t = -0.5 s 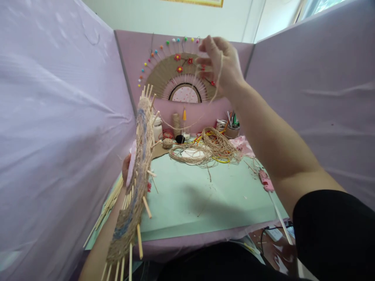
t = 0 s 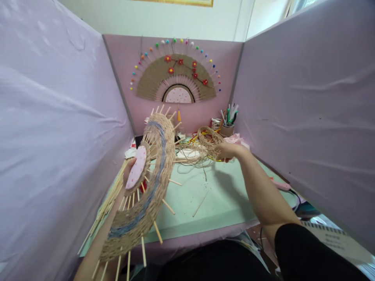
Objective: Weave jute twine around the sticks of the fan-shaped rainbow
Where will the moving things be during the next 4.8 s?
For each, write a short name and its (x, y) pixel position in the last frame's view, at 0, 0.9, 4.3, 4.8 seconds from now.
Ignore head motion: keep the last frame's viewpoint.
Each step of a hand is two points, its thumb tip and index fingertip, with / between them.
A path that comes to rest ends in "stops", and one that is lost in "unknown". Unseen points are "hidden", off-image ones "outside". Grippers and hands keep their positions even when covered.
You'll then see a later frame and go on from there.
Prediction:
woven rainbow fan with blue stripe: (149, 178) (170, 189) (165, 164) (182, 134)
jute twine strand: (212, 151) (205, 153) hidden hidden
left hand: (137, 160)/(145, 161) (154, 168)/(162, 167) (182, 173)/(185, 175) (186, 171)/(183, 168)
right hand: (216, 158)/(213, 152) (205, 151)/(204, 154) (190, 165)/(187, 163) (196, 153)/(196, 153)

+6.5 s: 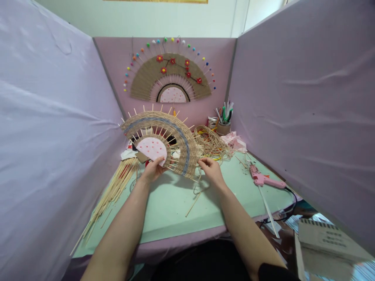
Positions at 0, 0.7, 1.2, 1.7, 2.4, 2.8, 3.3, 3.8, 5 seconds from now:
woven rainbow fan with blue stripe: (161, 140) (160, 141) (163, 140) (162, 141) (161, 140) (162, 141) (164, 141) (169, 144) (163, 148)
jute twine strand: (199, 173) (200, 168) (198, 166) (198, 173) (200, 178) (200, 178) (204, 179) (205, 183) (197, 173)
left hand: (164, 158)/(167, 153) (161, 156)/(164, 151) (160, 155)/(163, 152) (160, 156)/(162, 151) (164, 156)/(164, 153) (163, 156)/(164, 153) (165, 157)/(166, 153) (167, 159)/(169, 154) (157, 160)/(159, 155)
right hand: (199, 161)/(198, 163) (204, 168)/(200, 169) (202, 172)/(197, 165) (202, 177)/(197, 173) (203, 182)/(198, 179) (202, 183)/(198, 181) (206, 179)/(215, 189) (208, 181)/(210, 186) (199, 172)/(199, 174)

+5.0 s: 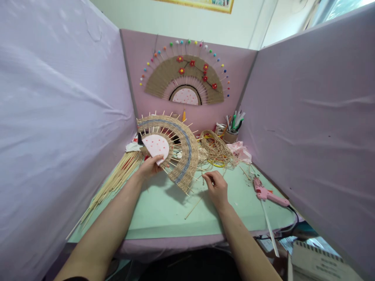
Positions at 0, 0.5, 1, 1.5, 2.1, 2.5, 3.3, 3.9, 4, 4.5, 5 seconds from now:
woven rainbow fan with blue stripe: (171, 145) (174, 150) (176, 153) (173, 153) (174, 157) (175, 160) (174, 164) (174, 167) stops
jute twine strand: (202, 176) (204, 176) (200, 180) (202, 177) (205, 176) (203, 176) (209, 175) (208, 175) (208, 175) (206, 177) (211, 172)
left hand: (164, 156)/(166, 152) (164, 156)/(167, 153) (163, 153)/(169, 153) (159, 152)/(164, 153) (158, 154)/(165, 155) (159, 157)/(166, 159) (157, 159)/(164, 158) (156, 161)/(164, 162) (157, 160)/(164, 162) (159, 162)/(164, 167) (160, 162)/(161, 169)
right hand: (204, 176)/(204, 177) (207, 176)/(205, 177) (200, 179)/(200, 184) (205, 176)/(204, 179) (206, 176)/(204, 179) (203, 177)/(202, 182) (212, 175)/(210, 175) (210, 175)/(208, 176) (210, 175)/(208, 176) (206, 176)/(204, 180) (213, 172)/(211, 175)

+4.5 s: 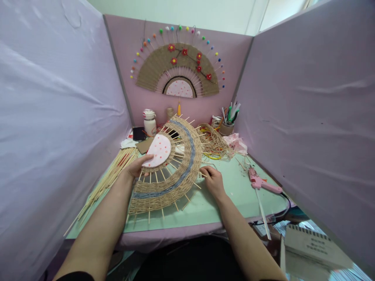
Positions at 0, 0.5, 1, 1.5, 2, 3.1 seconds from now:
woven rainbow fan with blue stripe: (171, 164) (170, 164) (171, 169) (172, 173) (170, 173) (168, 180)
jute twine strand: (201, 169) (206, 164) (213, 162) (214, 163) (205, 163) (205, 145)
left hand: (154, 157)/(159, 162) (155, 157)/(157, 164) (157, 161)/(155, 167) (158, 164)/(157, 171) (154, 164)/(156, 172) (153, 170)/(155, 178)
right hand: (201, 169)/(200, 173) (208, 165)/(207, 167) (216, 164)/(215, 162) (216, 163)/(213, 163) (204, 161)/(200, 163) (207, 145)/(203, 144)

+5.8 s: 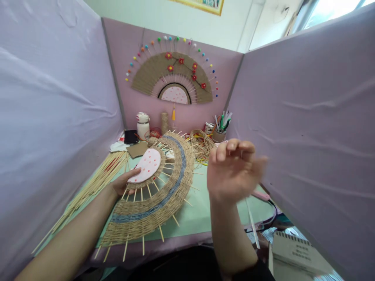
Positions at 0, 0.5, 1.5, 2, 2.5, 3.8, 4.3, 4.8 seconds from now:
woven rainbow fan with blue stripe: hidden (159, 182) (161, 190) (161, 191) (164, 199) (163, 197) (167, 192) (166, 181)
jute twine strand: hidden (193, 147) (199, 148) (198, 148) (205, 148) hidden hidden hidden
right hand: (258, 154)/(236, 146) (194, 147)/(190, 146) (199, 147)/(196, 148) (199, 148)/(197, 148) (205, 146)/(205, 147) (190, 152)/(191, 153) unknown

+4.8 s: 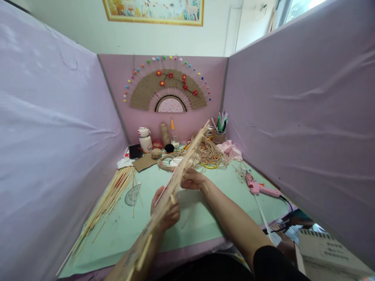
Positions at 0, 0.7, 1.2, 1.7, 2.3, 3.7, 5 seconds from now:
woven rainbow fan with blue stripe: (171, 191) (158, 151) (170, 141) (157, 139) (152, 144) (162, 146) (172, 152)
jute twine strand: hidden hidden hidden hidden (195, 176) (214, 183) (217, 199)
left hand: (167, 187)/(167, 202) (168, 188)/(172, 190) unknown
right hand: (183, 176)/(177, 172) (180, 166)/(185, 168) (183, 160)/(190, 168) unknown

